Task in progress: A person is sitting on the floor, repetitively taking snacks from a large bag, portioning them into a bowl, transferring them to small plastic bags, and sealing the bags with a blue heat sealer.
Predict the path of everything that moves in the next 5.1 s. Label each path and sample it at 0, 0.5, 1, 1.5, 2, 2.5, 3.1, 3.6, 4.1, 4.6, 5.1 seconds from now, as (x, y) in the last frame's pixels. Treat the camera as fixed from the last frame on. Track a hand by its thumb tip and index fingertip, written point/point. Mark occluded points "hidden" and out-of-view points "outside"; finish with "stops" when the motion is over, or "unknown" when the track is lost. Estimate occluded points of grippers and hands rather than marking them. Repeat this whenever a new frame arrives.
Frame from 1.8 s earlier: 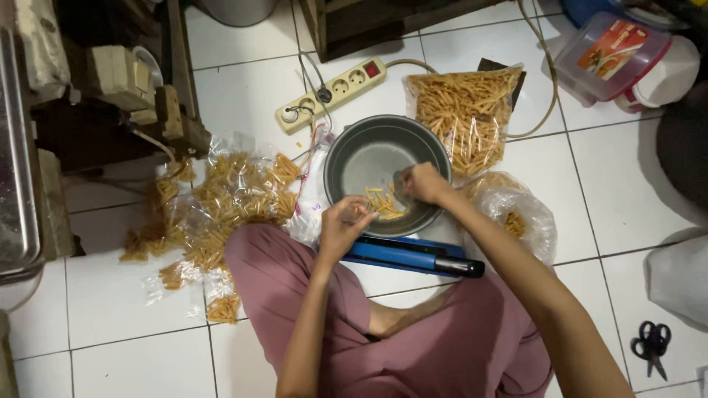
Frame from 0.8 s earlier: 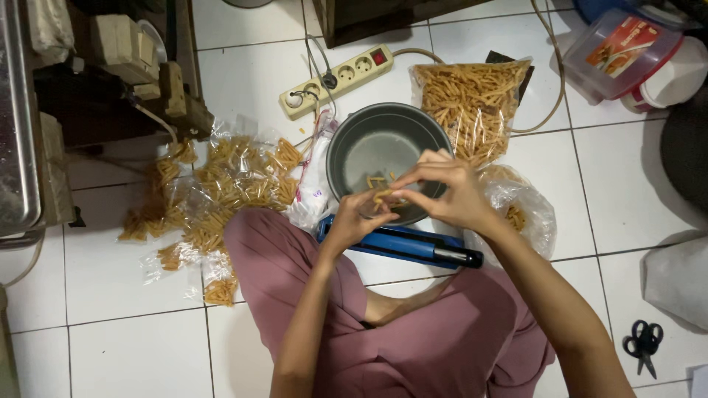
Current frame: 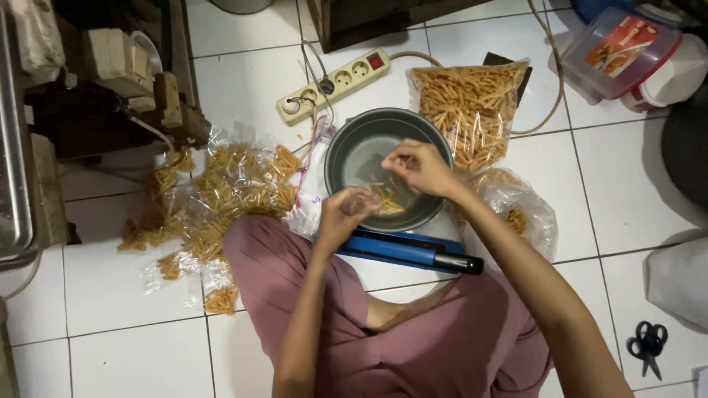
small clear plastic bag: (360, 205) (358, 203) (373, 207) (358, 204) (345, 203) (377, 206) (349, 201) (348, 202) (378, 201) (381, 210) (378, 204)
left hand: (380, 212)/(374, 196) (383, 210)/(375, 196) (402, 219)/(391, 200) (383, 210)/(375, 193) (370, 207)/(360, 193) (399, 216)/(389, 199) (373, 207)/(365, 193) (373, 208)/(365, 194) (405, 213)/(394, 198) (408, 221)/(402, 197) (403, 218)/(396, 197)
right hand: (384, 169)/(386, 162) (399, 185)/(396, 181) (386, 199)/(375, 171) (382, 172)/(379, 157) (392, 196)/(393, 194) (392, 197)/(393, 197) (390, 177)/(387, 170) (401, 189)/(391, 183) (396, 178)/(396, 169) (397, 207)/(403, 210) (395, 212)/(397, 211)

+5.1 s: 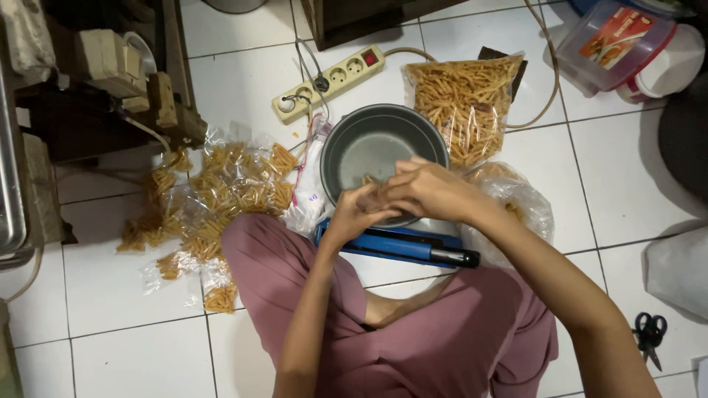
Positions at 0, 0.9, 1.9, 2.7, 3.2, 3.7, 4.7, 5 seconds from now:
small clear plastic bag: (372, 201) (376, 197) (376, 200) (362, 197) (344, 197) (351, 201) (377, 194) (378, 194)
bunch of yellow snack sticks: (379, 196) (379, 196) (379, 196) (379, 196) (377, 198) (386, 196) (405, 174) (402, 173)
left hand: (397, 215)/(390, 194) (395, 212)/(388, 201) (390, 209)/(383, 200) (389, 206)/(380, 185) (360, 200)/(352, 184) (373, 207)/(366, 191) (393, 210)/(377, 186) (394, 210)/(388, 190)
right hand: (388, 208)/(390, 208) (392, 208)/(387, 195) (395, 207)/(397, 212) (394, 158)/(393, 153) (377, 206)/(369, 191) (383, 193)/(382, 191) (403, 177)/(394, 166) (401, 177)/(392, 165)

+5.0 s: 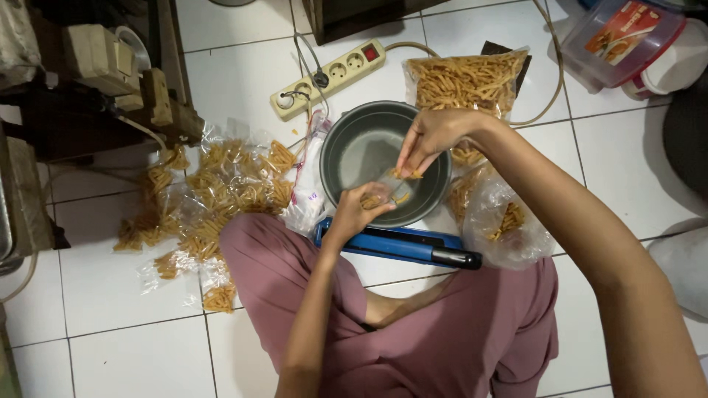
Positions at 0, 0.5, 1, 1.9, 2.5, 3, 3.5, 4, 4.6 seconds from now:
small clear plastic bag: (379, 193) (379, 193) (377, 197) (354, 191) (353, 188) (355, 192) (372, 192) (372, 194) (346, 185)
bunch of yellow snack sticks: (405, 174) (406, 171) (406, 178) (353, 191) (352, 188) hidden hidden hidden hidden
left hand: (396, 210)/(390, 189) (400, 208)/(391, 189) (397, 209)/(391, 189) (379, 196)/(371, 184) (377, 193)/(367, 178) (380, 202)/(373, 186) (393, 207)/(384, 190) (395, 206)/(386, 191) (372, 193)/(362, 179)
right hand: (403, 178)/(394, 165) (403, 171)/(394, 158) (401, 174)/(396, 167) (401, 155)/(397, 152) (385, 198)/(387, 195) (399, 188)/(397, 186) (382, 170)/(381, 162) (374, 182)/(371, 178) (398, 194)/(396, 187)

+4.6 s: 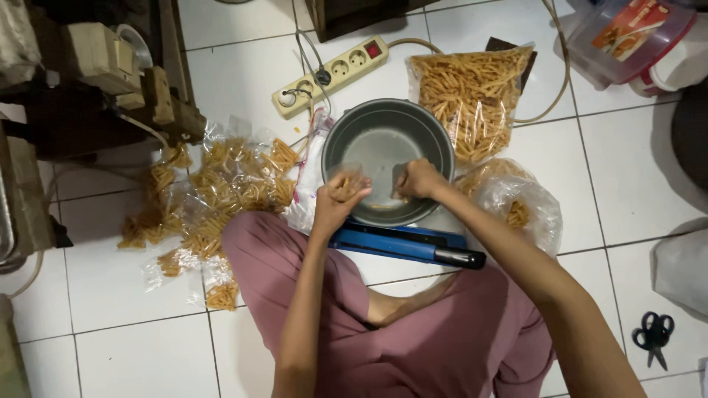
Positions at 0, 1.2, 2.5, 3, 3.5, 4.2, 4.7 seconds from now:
small clear plastic bag: (347, 184) (347, 189) (378, 199) (386, 201) (385, 201) (384, 266) (386, 311)
left hand: (373, 192)/(363, 178) (374, 195)/(365, 180) (405, 216)/(397, 196) (388, 195)/(388, 190) (383, 190)/(383, 188) (394, 267)/(387, 253) (383, 300)/(379, 289)
right hand: (399, 192)/(398, 186) (385, 200)/(378, 193) (400, 212)/(401, 196) (409, 195)/(419, 190) (397, 199)/(407, 195) (388, 264)/(394, 213) (402, 301)/(412, 267)

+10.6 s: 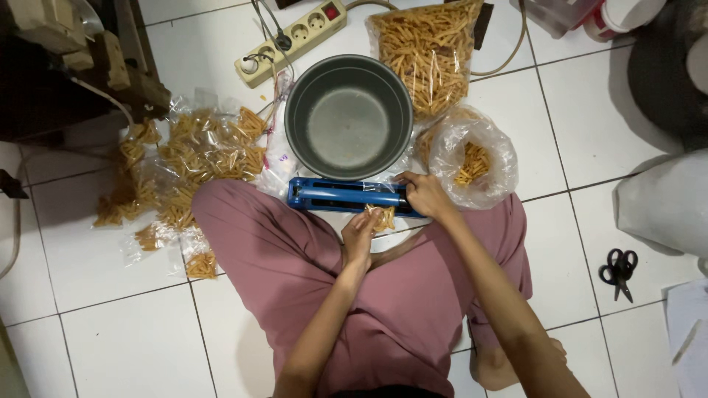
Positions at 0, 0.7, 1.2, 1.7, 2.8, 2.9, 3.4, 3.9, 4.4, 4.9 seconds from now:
small clear plastic bag: (381, 214) (380, 215) (380, 217) (380, 217) (379, 214) (379, 214) (381, 218) (380, 220) (374, 244) (348, 227)
left hand: (382, 210)/(374, 210) (380, 214)/(371, 212) (380, 210)/(376, 210) (380, 209)/(378, 211) (388, 218)/(380, 214) (390, 220)/(381, 214) (372, 208)/(368, 207) (371, 211)/(368, 207) (359, 232)/(357, 226) (333, 225)/(332, 218)
right hand: (409, 185)/(393, 181) (409, 184)/(396, 182) (407, 185)/(395, 185) (401, 182)/(398, 187) (402, 180)/(398, 182) (401, 181)/(398, 183) (401, 181)/(398, 183) (404, 184)/(402, 185) (408, 180)/(406, 173) (403, 163)/(396, 163)

